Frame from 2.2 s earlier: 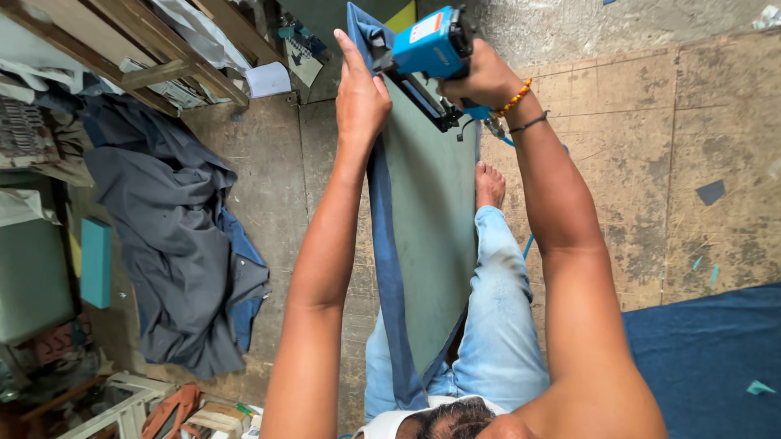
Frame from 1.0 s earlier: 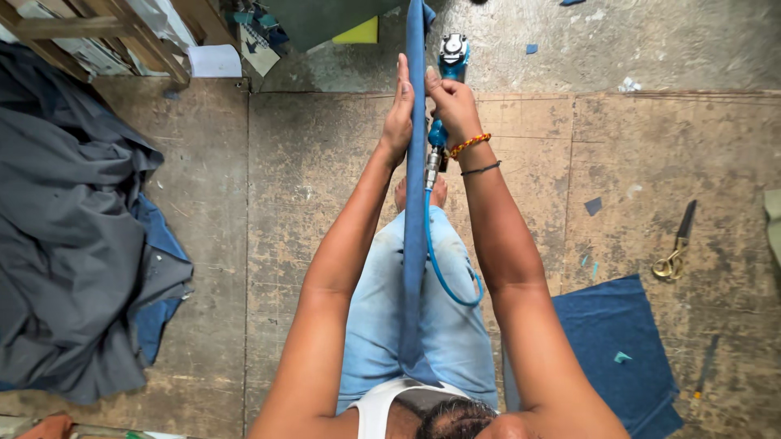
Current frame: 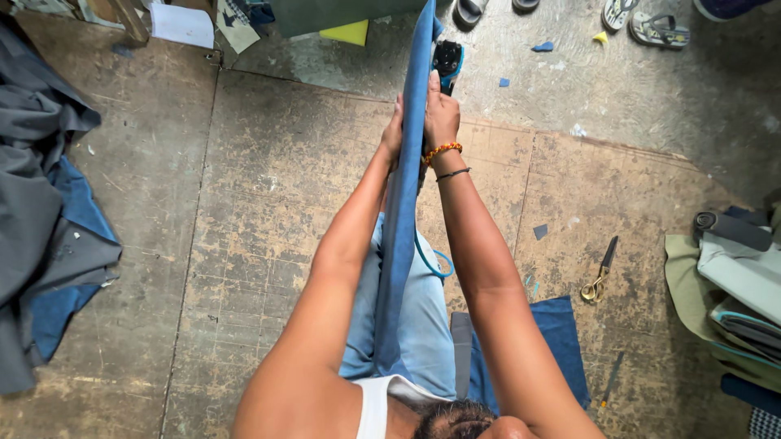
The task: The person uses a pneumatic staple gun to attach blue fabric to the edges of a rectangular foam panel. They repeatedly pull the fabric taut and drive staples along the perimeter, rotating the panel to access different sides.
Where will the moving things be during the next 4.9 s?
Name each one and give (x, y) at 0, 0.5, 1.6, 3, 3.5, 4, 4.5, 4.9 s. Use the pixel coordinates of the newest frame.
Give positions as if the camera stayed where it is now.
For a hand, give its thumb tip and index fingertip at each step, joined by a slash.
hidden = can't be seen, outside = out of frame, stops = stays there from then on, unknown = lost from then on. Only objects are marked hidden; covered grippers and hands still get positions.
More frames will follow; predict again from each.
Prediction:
blue pneumatic staple gun: (447, 76) (432, 76) (414, 115) (433, 110) (443, 109) (443, 116) (440, 100) (426, 100)
foam panel covered in blue fabric: (405, 183) (396, 188) (380, 195) (376, 200) (402, 188) (409, 181) (403, 181) (390, 194)
left hand: (400, 88)/(405, 78) (411, 103)/(401, 66) (376, 101)/(369, 49) (380, 121)/(361, 54) (394, 143)/(396, 123) (406, 137)/(403, 113) (394, 94)/(403, 83) (409, 117)/(398, 79)
right hand: (434, 68)/(420, 105) (420, 75)/(407, 109) (402, 134)/(417, 111) (419, 129)/(444, 105) (427, 109)/(417, 126) (435, 103)/(423, 124) (425, 103)/(413, 129) (407, 112)/(400, 129)

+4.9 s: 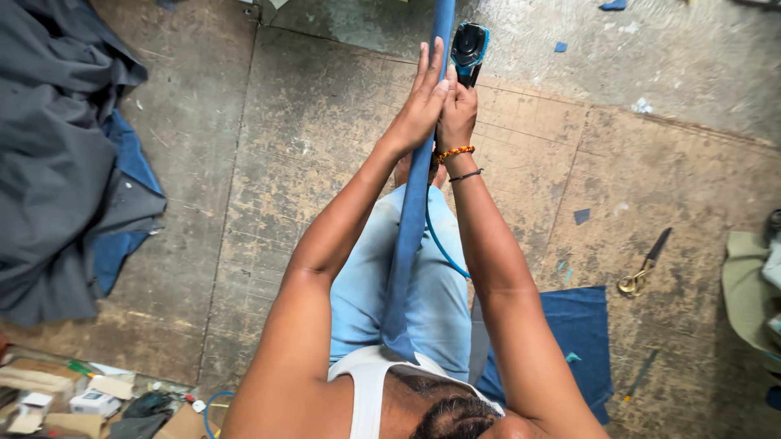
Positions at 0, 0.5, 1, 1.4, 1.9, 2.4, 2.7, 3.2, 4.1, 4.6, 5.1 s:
blue pneumatic staple gun: (467, 63) (450, 113) (424, 94) (458, 98) (464, 159) (448, 168) (448, 179) (448, 187) (460, 111) (450, 112) (443, 107)
foam panel covered in blue fabric: (420, 165) (396, 173) (391, 177) (401, 172) (437, 160) (424, 153) (424, 171) (425, 178) (422, 158) (412, 163) (410, 153)
left hand: (447, 82)/(438, 38) (381, 88)/(365, 34) (369, 100)/(356, 37) (399, 93)/(380, 35) (446, 179)/(425, 135) (421, 158)/(416, 125) (421, 158)/(417, 127) (421, 155)/(419, 124) (425, 71)/(449, 67) (409, 78)/(411, 46) (433, 109)/(421, 64)
right hand: (446, 76)/(436, 95) (450, 138)/(467, 109) (429, 122)/(430, 108) (440, 115)/(467, 87) (456, 159)/(441, 174) (433, 162)/(431, 185) (429, 188)/(431, 202) (436, 188)/(436, 201) (444, 109)/(431, 148) (436, 114)/(423, 147) (425, 113)/(415, 140)

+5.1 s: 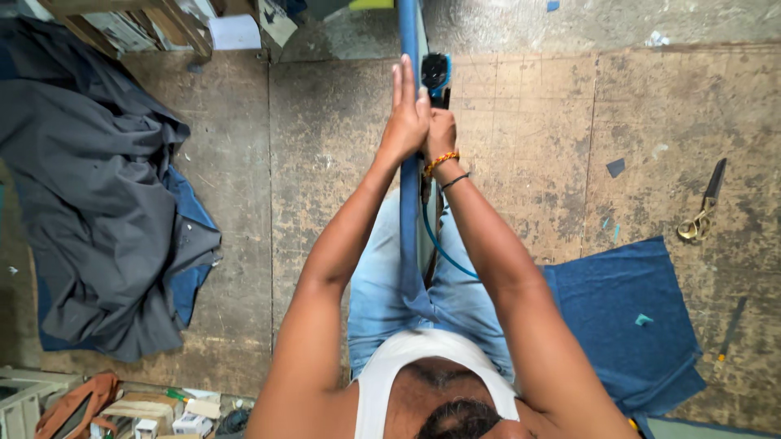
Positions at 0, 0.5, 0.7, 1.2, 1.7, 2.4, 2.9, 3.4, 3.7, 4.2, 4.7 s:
blue pneumatic staple gun: (436, 85) (449, 117) (452, 104) (428, 96) (427, 111) (463, 135) (451, 104) (456, 103) (457, 105) (450, 107) (457, 147)
foam panel covered in blue fabric: (414, 134) (410, 152) (410, 158) (410, 160) (407, 164) (433, 145) (428, 134) (426, 144) (427, 137) (427, 139) (406, 165)
left hand: (424, 87)/(403, 49) (384, 107)/(358, 63) (383, 112)/(356, 67) (380, 120)/(352, 70) (382, 123)/(352, 67) (417, 141)/(415, 116) (420, 140)/(414, 108) (427, 118)/(419, 88) (419, 120)/(414, 86) (442, 132)/(428, 91) (389, 144)/(367, 104)
right hand: (419, 94)/(417, 123) (449, 134)/(466, 114) (448, 127)/(454, 102) (441, 119)/(442, 109) (436, 131)/(437, 121) (455, 130)/(445, 156) (441, 98)/(441, 141) (446, 104)/(434, 134) (442, 106)/(437, 140) (438, 112)/(427, 137) (465, 166)/(471, 142)

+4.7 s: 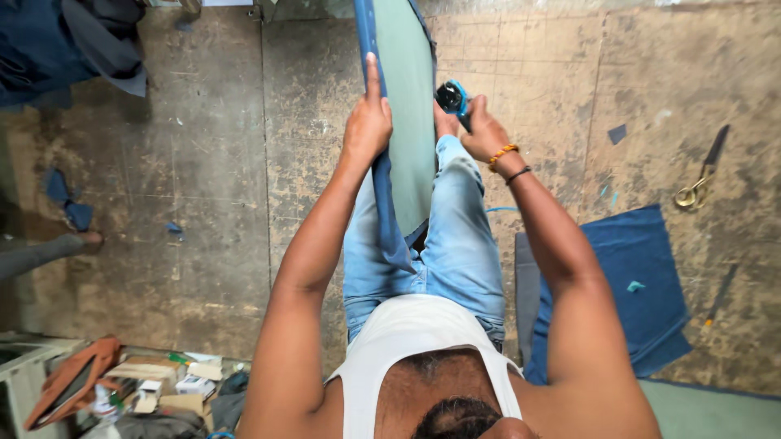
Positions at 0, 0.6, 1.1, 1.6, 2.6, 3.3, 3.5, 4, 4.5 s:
blue pneumatic staple gun: (456, 105) (422, 82) (431, 99) (544, 151) (470, 133) (438, 120) (438, 118) (439, 110) (444, 137)
foam panel covered in blue fabric: (404, 122) (400, 124) (407, 126) (405, 90) (419, 129) (413, 115) (412, 116) (411, 134) (418, 135)
left hand: (387, 100)/(364, 55) (377, 108)/(353, 61) (383, 112)/(359, 56) (423, 142)/(377, 100) (434, 211)/(409, 153) (432, 198)/(409, 159) (424, 200)/(404, 162) (387, 105)/(401, 87) (416, 134)/(406, 101)
right hand: (465, 125)/(472, 99) (428, 108)/(423, 97) (439, 124)/(438, 113) (524, 151)/(560, 130) (447, 139)/(443, 142) (422, 111)/(413, 118) (430, 100)/(410, 117) (423, 112)/(416, 143) (428, 130)/(426, 158)

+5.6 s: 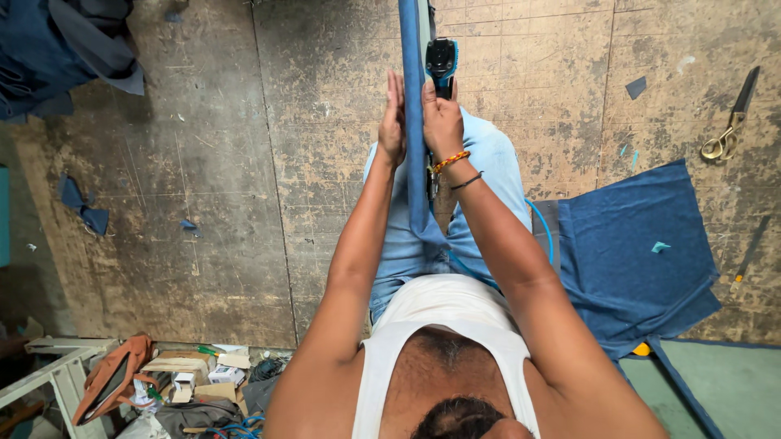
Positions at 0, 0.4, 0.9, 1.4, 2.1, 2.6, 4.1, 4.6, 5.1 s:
blue pneumatic staple gun: (441, 73) (437, 71) (442, 72) (434, 72) (417, 94) (423, 115) (459, 114) (463, 103) (459, 105)
foam panel covered in blue fabric: (416, 91) (413, 96) (417, 93) (410, 82) (400, 125) (402, 136) (433, 111) (435, 115) (430, 126)
left hand: (389, 85)/(395, 62) (417, 100)/(405, 65) (413, 72)/(405, 37) (400, 94)/(377, 50) (370, 115)/(344, 65) (381, 130)/(345, 71) (430, 146)/(421, 113) (420, 108)/(420, 76) (417, 125)/(410, 83)
right hand: (427, 85)/(422, 119) (425, 85)/(420, 110) (428, 84)/(423, 102) (424, 104)/(434, 82) (429, 115)/(422, 91) (445, 138)/(433, 114) (452, 112)/(440, 130) (453, 117)/(445, 140) (448, 123)/(441, 143)

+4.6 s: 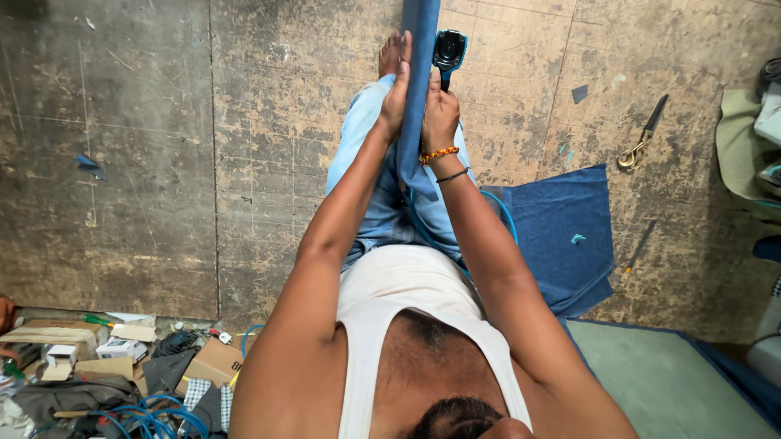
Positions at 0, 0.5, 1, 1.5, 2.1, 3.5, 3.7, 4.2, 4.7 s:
blue pneumatic staple gun: (447, 61) (441, 64) (420, 66) (430, 93) (394, 88) (410, 110) (412, 114) (410, 107) (469, 111)
foam panel covered in blue fabric: (419, 67) (412, 77) (399, 67) (368, 89) (356, 93) (365, 88) (371, 80) (376, 69) (389, 79)
left hand: (407, 53)/(409, 21) (405, 68)/(403, 21) (409, 87)/(405, 42) (342, 100)/(331, 45) (335, 110)/(317, 48) (354, 121)/(340, 46) (352, 116)/(341, 39) (355, 113)/(345, 35) (404, 93)/(375, 45)
right hand: (436, 73)/(421, 99) (429, 80)/(415, 103) (403, 85)/(395, 89) (413, 109)/(442, 72) (399, 120)/(392, 106) (419, 143)/(417, 138) (424, 149)/(416, 141) (418, 136)/(408, 121) (450, 123)/(457, 115)

